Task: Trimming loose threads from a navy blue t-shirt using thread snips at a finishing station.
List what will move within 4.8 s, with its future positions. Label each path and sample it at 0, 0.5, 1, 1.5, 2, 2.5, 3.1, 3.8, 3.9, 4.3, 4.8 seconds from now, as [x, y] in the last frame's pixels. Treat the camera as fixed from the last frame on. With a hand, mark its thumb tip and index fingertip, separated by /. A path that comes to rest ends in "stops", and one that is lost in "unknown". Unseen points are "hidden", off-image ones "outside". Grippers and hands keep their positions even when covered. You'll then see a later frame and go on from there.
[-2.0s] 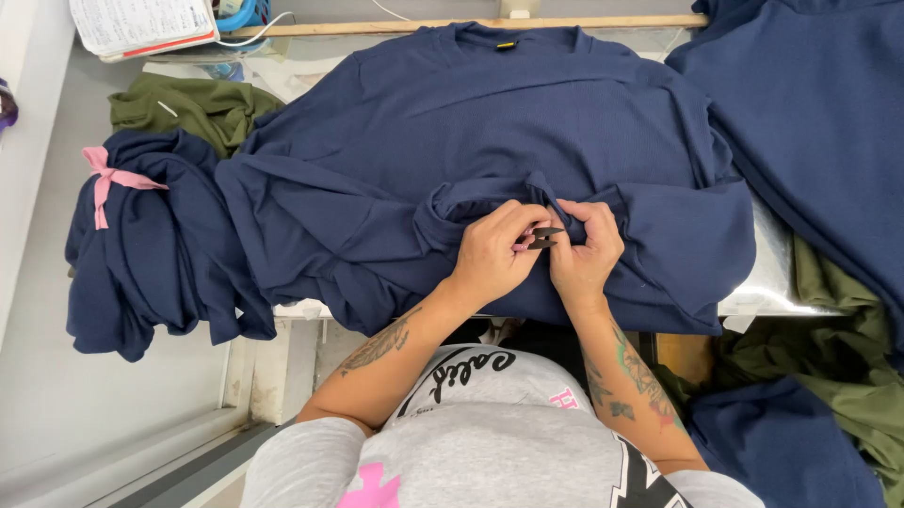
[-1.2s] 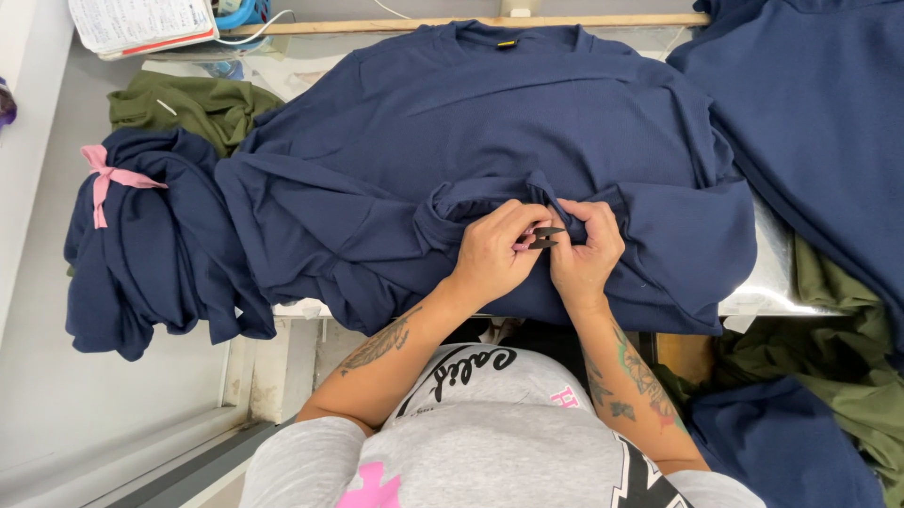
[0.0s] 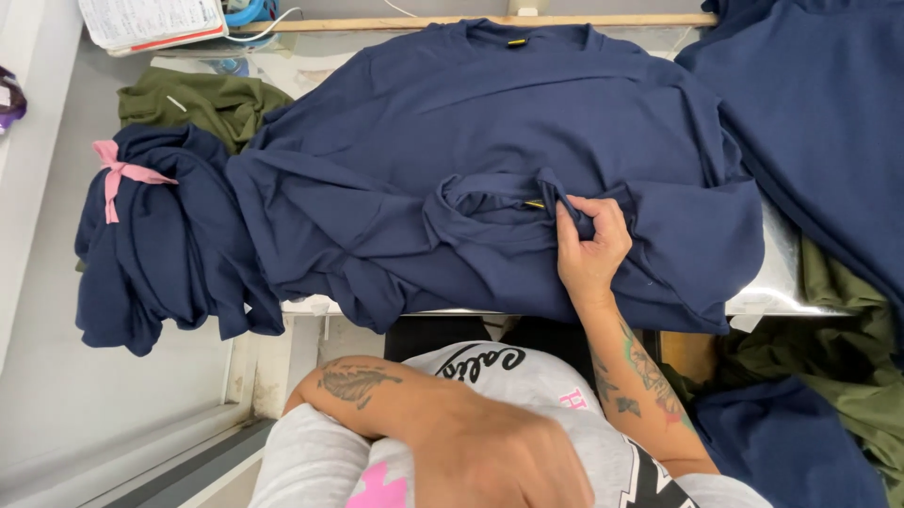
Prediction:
thread snips: [545, 238] [544, 237] [544, 236] [535, 191] stops
navy blue t-shirt: [466, 251] [461, 253] [457, 241] [448, 230] stops
left hand: outside [520, 500]/[551, 503] [590, 251]/[600, 243] [572, 189]/[583, 180] [570, 192]/[579, 186] [573, 191]/[582, 186] [568, 199]/[580, 192] stops

